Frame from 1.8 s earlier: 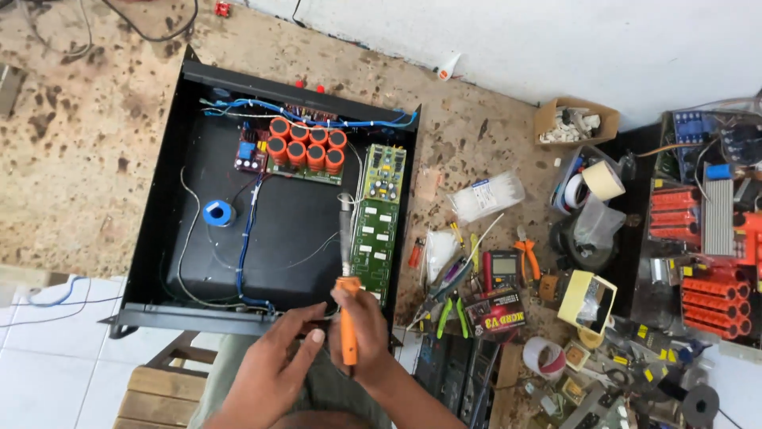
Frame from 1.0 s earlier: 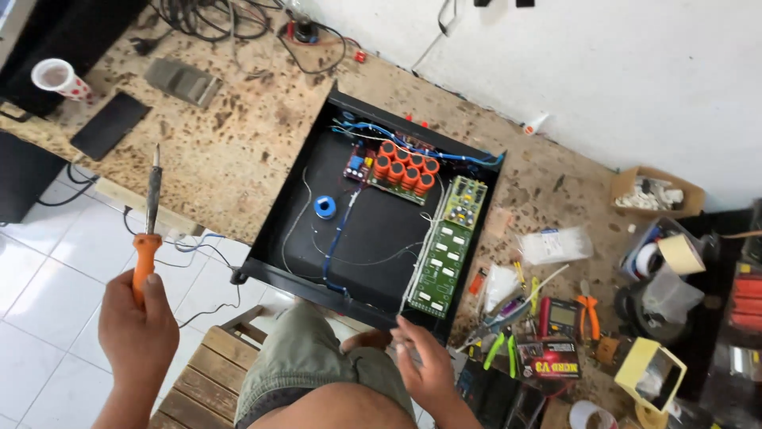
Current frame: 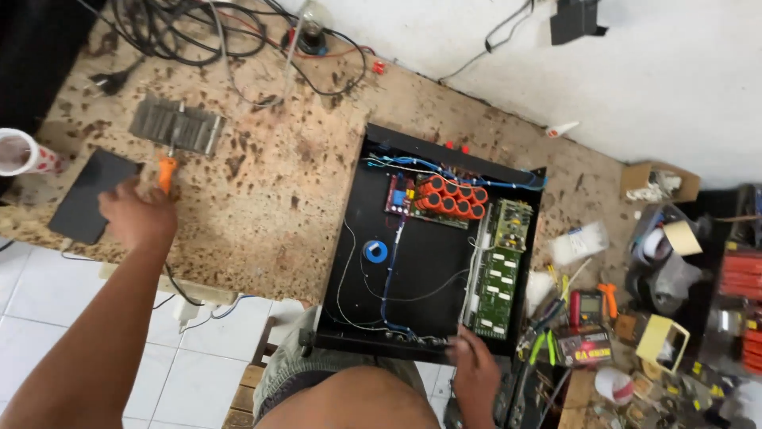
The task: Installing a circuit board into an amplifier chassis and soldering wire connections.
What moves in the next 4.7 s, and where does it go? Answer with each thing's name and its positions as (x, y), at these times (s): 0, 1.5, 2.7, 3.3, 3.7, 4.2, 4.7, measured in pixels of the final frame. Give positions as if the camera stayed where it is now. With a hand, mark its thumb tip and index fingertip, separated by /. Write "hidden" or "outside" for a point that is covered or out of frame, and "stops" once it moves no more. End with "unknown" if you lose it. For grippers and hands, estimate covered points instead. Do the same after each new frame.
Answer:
orange-handled soldering iron: (169, 157) hidden (226, 195) hidden hidden hidden hidden
blue solder spool: (375, 251) (607, 284) (551, 266) stops
long green circuit board with aluminium heatsink: (500, 269) (500, 269) (504, 270) (505, 270) (509, 268) stops
left hand: (153, 189)/(140, 186) (399, 356)/(389, 335) (523, 292)/(482, 256) (531, 290)/(488, 263) (527, 278)/(480, 250) (518, 276)/(486, 253) (522, 273)/(489, 253)
right hand: (463, 345)/(460, 329) (605, 284)/(607, 271) (531, 346)/(524, 338) (527, 346)/(520, 338) (525, 345)/(520, 336) (496, 342)/(517, 324) (492, 336)/(507, 325)

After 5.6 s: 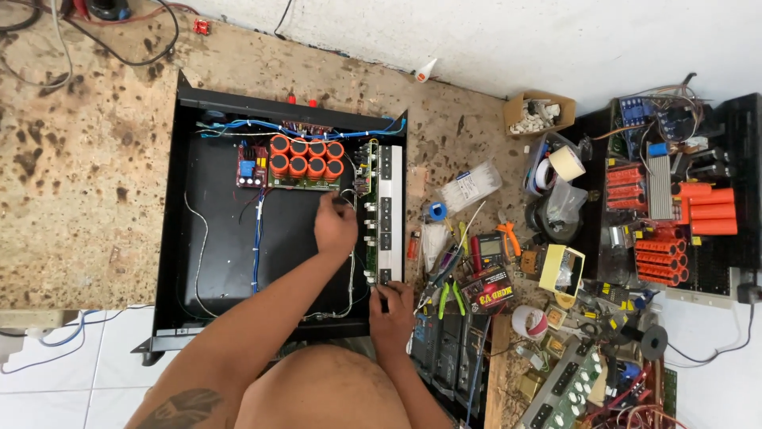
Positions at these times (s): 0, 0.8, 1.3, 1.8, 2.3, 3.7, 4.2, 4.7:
left hand: (350, 207)/(339, 194) (341, 194)/(336, 198) (342, 199)/(339, 196) (343, 196)/(344, 197) (340, 199)/(338, 205) (359, 205)/(360, 201) (360, 209)/(364, 204) (362, 201)/(358, 209)

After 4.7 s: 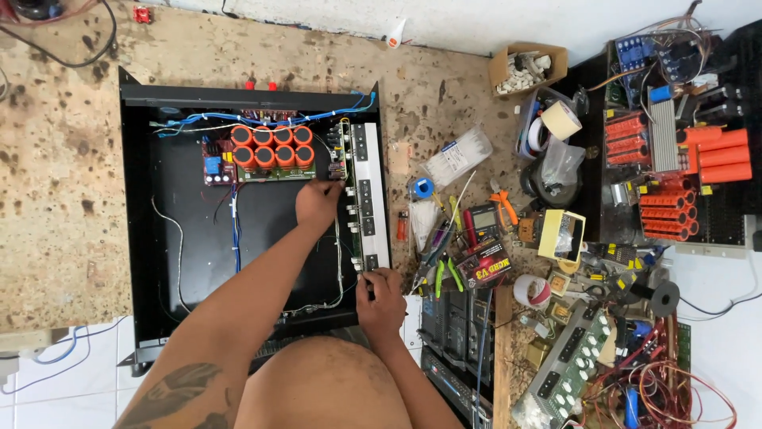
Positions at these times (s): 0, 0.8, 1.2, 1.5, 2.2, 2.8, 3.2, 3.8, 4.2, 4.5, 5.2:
left hand: (340, 185)/(338, 195) (334, 205)/(343, 183) (333, 205)/(339, 186) (335, 208)/(340, 188) (340, 190)/(338, 188) (336, 193)/(339, 189) (337, 193)/(334, 194) (335, 188)/(330, 192) stops

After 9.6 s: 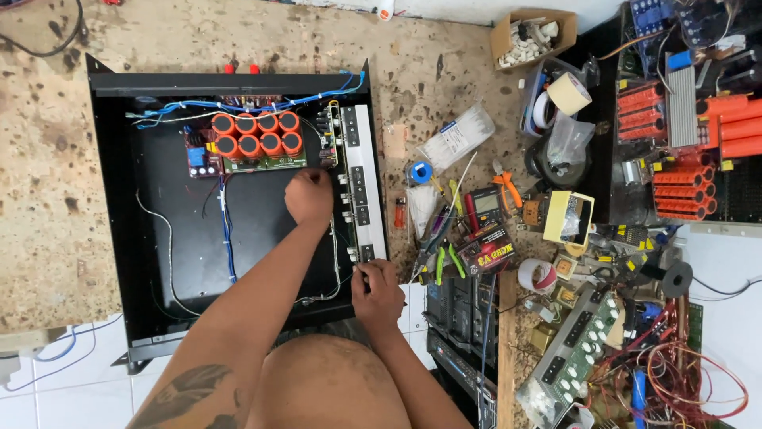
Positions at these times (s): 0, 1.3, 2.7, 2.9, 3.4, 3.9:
white wire bundle: (333, 236) (330, 262) (335, 235) stops
left hand: (324, 176)/(321, 182) (355, 200)/(337, 184) (336, 176)/(328, 177) (328, 174)/(322, 178) (329, 172)/(322, 180) (327, 171)/(318, 175)
right hand: (357, 267)/(361, 269) (372, 263)/(379, 236) (375, 261)/(385, 237) (376, 262)/(384, 238) stops

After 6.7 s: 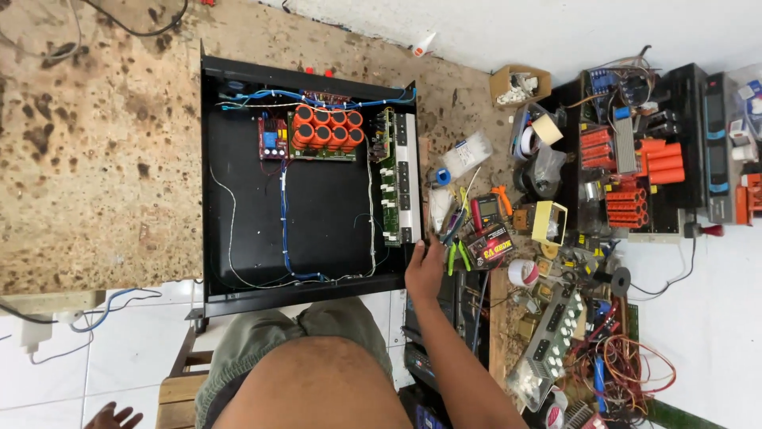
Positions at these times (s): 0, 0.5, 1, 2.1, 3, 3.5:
long green circuit board with aluminium heatsink: (399, 178) (399, 178) (399, 178) (400, 179) (410, 177) (404, 194)
right hand: (423, 241)/(432, 233) (438, 235)/(435, 239) (446, 205)/(431, 205) (416, 208)/(403, 205) (425, 195)/(416, 198) (421, 218)/(416, 226)

